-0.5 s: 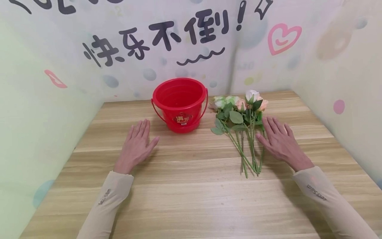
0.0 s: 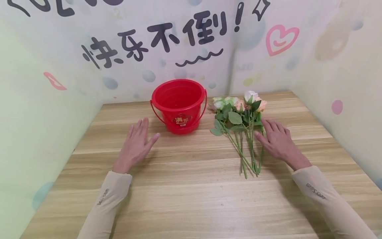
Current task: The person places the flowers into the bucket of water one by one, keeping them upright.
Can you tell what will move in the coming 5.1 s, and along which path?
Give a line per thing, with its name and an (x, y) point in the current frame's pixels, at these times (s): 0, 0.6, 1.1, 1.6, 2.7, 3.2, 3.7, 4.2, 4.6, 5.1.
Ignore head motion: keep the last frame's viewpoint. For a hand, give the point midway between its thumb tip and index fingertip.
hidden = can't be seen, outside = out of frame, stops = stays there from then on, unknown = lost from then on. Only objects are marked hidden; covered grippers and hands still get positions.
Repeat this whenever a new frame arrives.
left hand: (153, 127) (151, 114) (156, 102) (159, 101) (161, 101) unknown
right hand: (258, 125) (257, 124) (254, 126) (252, 128) (248, 128) (248, 128) (248, 127) (248, 127) (247, 126) (250, 119)

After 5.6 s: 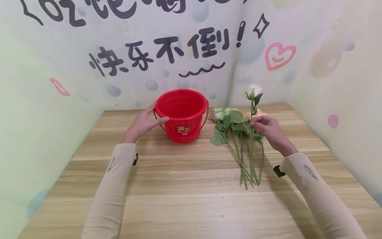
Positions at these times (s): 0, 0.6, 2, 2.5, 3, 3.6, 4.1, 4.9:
white rose: (251, 120) (245, 114) (231, 93) (230, 89) (232, 86) (225, 90) (219, 94) (213, 96)
right hand: (250, 123) (244, 117) (231, 94) (232, 88) (233, 86) (226, 89) (220, 94) (211, 99)

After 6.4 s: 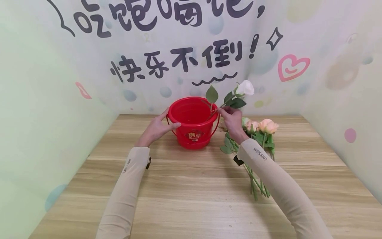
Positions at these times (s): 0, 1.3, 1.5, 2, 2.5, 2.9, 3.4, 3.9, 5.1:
right hand: (217, 109) (215, 110) (215, 109) (215, 109) (216, 112) (217, 113) (223, 114) (237, 115) (266, 132)

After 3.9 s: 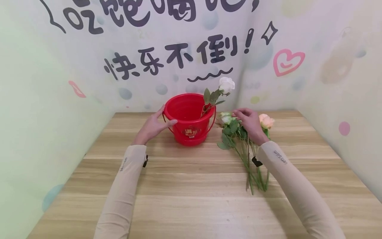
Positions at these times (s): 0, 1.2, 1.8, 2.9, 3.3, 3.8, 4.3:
peach rose: (260, 142) (260, 142) (260, 142) (260, 142) (260, 141) (261, 138) (262, 133)
right hand: (233, 111) (262, 127) (260, 136) (259, 139) (259, 138) (259, 136) (262, 130)

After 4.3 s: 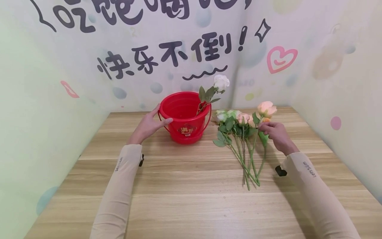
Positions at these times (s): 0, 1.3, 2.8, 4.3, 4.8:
peach rose: (257, 130) (260, 122) (242, 105) (235, 94) (236, 92)
right hand: (257, 127) (264, 114) (245, 101) (241, 91) (242, 90)

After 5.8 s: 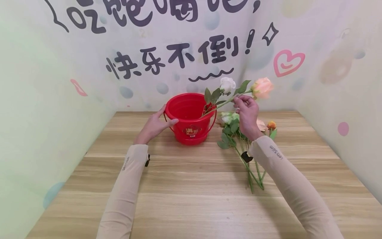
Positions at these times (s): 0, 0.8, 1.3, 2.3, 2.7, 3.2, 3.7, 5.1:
peach rose: (232, 100) (223, 103) (218, 105) (215, 107) stops
right hand: (236, 97) (226, 101) (220, 104) (216, 108) stops

